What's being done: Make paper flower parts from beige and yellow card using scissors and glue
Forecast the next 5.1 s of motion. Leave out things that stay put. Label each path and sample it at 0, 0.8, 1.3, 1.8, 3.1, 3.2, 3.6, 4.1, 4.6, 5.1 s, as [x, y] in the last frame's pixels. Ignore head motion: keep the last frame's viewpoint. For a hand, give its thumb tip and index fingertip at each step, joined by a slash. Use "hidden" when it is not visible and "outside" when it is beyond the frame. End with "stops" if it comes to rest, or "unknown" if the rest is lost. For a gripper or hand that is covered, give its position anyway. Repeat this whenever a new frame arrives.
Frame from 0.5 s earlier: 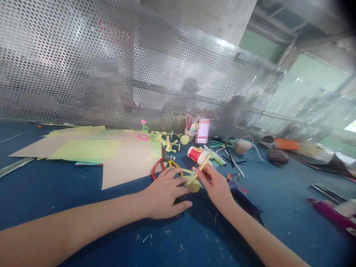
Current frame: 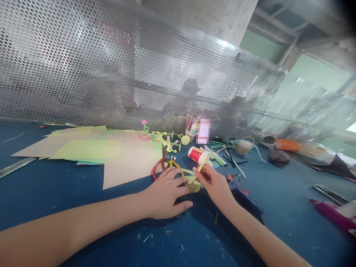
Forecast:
left hand: [192, 206]/[197, 192] [191, 206]/[197, 193] [191, 206]/[196, 192] [191, 207]/[198, 193] [192, 207]/[196, 190] [192, 207]/[197, 190] [191, 206]/[197, 189] [191, 207]/[197, 190] [194, 207]/[200, 191] [204, 206]/[205, 194]
right hand: [197, 172]/[197, 175] [193, 176]/[194, 175] [196, 178]/[195, 179] [196, 179]/[195, 182] [199, 172]/[198, 176] [202, 170]/[201, 175] [204, 172]/[205, 178] [201, 173]/[203, 175] [198, 171]/[199, 175] [195, 172]/[197, 175]

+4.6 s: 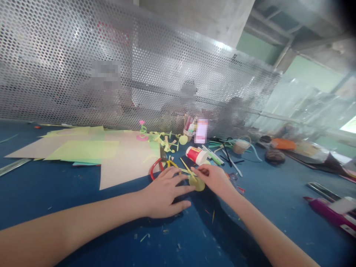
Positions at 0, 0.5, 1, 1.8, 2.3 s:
yellow paper stem with round base: [192, 175] [192, 171] [201, 173] stops
left hand: [190, 205]/[197, 190] [200, 204]/[202, 192] stops
right hand: [195, 170]/[196, 175] [192, 171]/[194, 174] [201, 176]/[200, 174] stops

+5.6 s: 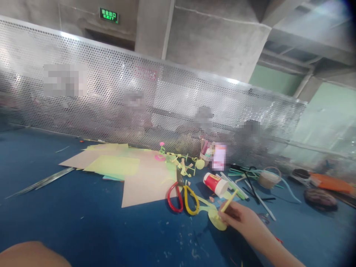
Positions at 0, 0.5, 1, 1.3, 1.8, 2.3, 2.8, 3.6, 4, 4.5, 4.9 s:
yellow paper stem with round base: [224, 210] [225, 209] [225, 209] [224, 209] [225, 208] [226, 208] [226, 207] [229, 204] [229, 204] stops
right hand: [218, 213]/[219, 214] [218, 214]/[220, 215] [219, 214]/[219, 214] [220, 213]/[219, 214] [221, 213]/[219, 211] [223, 211]/[221, 209] [224, 211]/[222, 206] [229, 203]/[226, 201] [231, 201]/[229, 201] [229, 204]/[228, 201] [234, 209]/[230, 199]

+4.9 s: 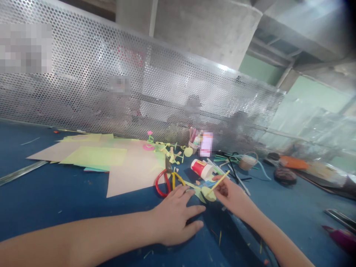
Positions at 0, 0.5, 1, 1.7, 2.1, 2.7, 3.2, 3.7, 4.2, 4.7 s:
yellow paper stem with round base: [215, 186] [214, 186] [204, 194] [204, 194] [205, 195] [202, 196] [201, 196] [201, 196] [206, 186] [210, 188]
yellow card sheet: [95, 156] [95, 156] [95, 156] [95, 156] [95, 156] [95, 156] [88, 159] [88, 158] [89, 155] [89, 155]
left hand: [203, 225]/[207, 208] [203, 226]/[206, 208] [198, 213]/[199, 201] [201, 224]/[208, 210] [202, 223]/[208, 210] [159, 180]/[157, 181] [109, 169]/[109, 157] [109, 156]/[108, 158] [112, 160]/[112, 157] [115, 159]/[112, 159]
right hand: [216, 190]/[213, 181] [217, 183]/[215, 181] [206, 188]/[207, 193] [202, 199]/[200, 196] [207, 202]/[204, 192] [203, 204]/[202, 194] [198, 203]/[196, 191] [199, 201]/[196, 194] [202, 189]/[201, 189] [206, 189]/[205, 186]

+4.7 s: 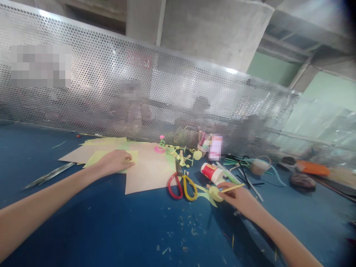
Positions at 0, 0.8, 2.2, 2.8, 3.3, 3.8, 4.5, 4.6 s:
yellow card sheet: [111, 158] [112, 158] hidden [102, 154] [98, 149] stops
large beige card sheet: [150, 169] [150, 169] [150, 169] [150, 169] [144, 163] [142, 166] [146, 167] [146, 168]
left hand: [134, 162]/[131, 162] [133, 154]/[131, 158] unknown

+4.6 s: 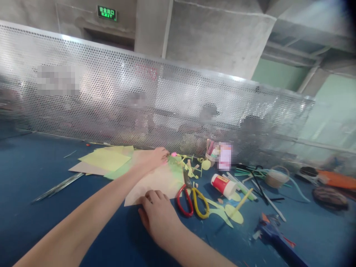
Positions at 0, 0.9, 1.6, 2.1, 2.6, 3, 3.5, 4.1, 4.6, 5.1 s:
large beige card sheet: [155, 180] [165, 176] [165, 175] [166, 175] [159, 182] [153, 186] [154, 185] [155, 184] stops
left hand: [166, 158]/[169, 157] [177, 153]/[177, 151] stops
right hand: [142, 210]/[140, 203] [144, 207]/[146, 202] [147, 205]/[146, 199] [146, 207]/[145, 197] [146, 213]/[145, 210] [141, 214]/[141, 217] [141, 216]/[143, 219] stops

